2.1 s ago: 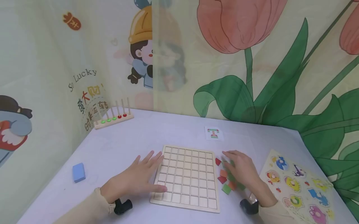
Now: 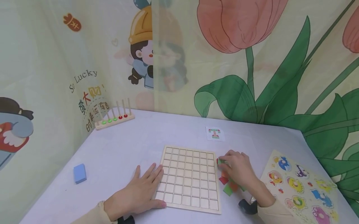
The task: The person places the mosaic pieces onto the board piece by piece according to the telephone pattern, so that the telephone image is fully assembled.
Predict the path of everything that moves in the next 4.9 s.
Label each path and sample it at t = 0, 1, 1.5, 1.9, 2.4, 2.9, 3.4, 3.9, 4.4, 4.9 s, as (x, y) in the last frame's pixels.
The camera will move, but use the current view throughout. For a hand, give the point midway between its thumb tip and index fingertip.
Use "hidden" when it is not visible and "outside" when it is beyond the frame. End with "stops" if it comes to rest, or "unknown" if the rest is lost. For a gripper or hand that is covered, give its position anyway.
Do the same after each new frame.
green square tile: (220, 162) (203, 167) stops
right hand: (219, 163) (201, 169) (201, 169) (202, 167) (221, 161) (221, 163) (219, 165) stops

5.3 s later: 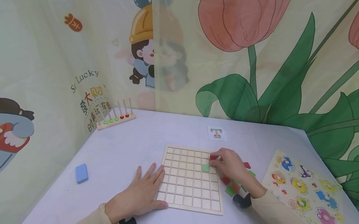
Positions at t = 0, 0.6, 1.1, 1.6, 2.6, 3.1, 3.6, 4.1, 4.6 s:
red quarter-circle tile: (213, 158) (205, 161) stops
green square tile: (237, 164) (237, 164) (237, 164) (237, 164) (237, 164) (236, 164) (221, 162) (199, 159) (198, 159)
right hand: (209, 161) (201, 162) (202, 162) (205, 159) (238, 166) (235, 166) (220, 163) (198, 160) (197, 160)

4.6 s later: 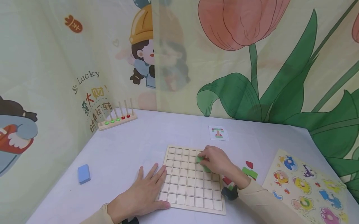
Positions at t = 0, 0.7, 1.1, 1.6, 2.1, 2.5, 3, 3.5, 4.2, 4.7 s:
green square tile: (236, 171) (236, 171) (236, 171) (236, 171) (236, 170) (234, 170) (234, 169) (214, 162) (192, 158) (193, 159)
right hand: (199, 160) (198, 161) (207, 156) (233, 164) (234, 172) (232, 172) (232, 170) (212, 164) (191, 159) (191, 160)

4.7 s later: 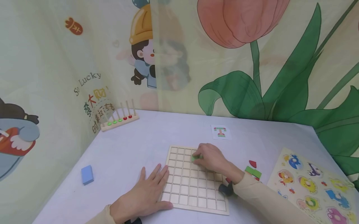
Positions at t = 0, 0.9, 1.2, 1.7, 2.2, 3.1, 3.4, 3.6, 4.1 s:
green square tile: (257, 174) (257, 174) (257, 174) (257, 174) (256, 172) (225, 165) (203, 161) (194, 158) (187, 156)
right hand: (193, 160) (211, 158) (232, 163) (254, 172) (256, 175) (223, 167) (202, 163) (193, 160) (186, 160)

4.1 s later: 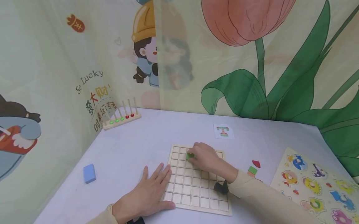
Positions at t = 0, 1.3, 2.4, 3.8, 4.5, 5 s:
red quarter-circle tile: (256, 164) hidden (258, 168) (200, 155) (182, 156) (182, 157)
right hand: (188, 160) (231, 156) (254, 169) (200, 159) (181, 159) (181, 160)

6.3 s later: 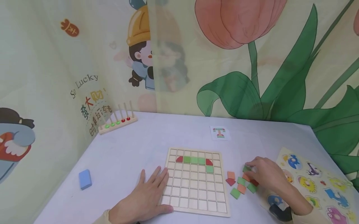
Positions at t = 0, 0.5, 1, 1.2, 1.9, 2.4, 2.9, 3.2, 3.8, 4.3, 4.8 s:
green square tile: (247, 169) (247, 169) (246, 169) (243, 167) (189, 162) (178, 166) stops
right hand: (245, 170) (245, 171) (245, 172) (241, 169) (189, 165) (180, 170) (179, 169) (179, 169) (189, 164) (224, 165) (240, 176)

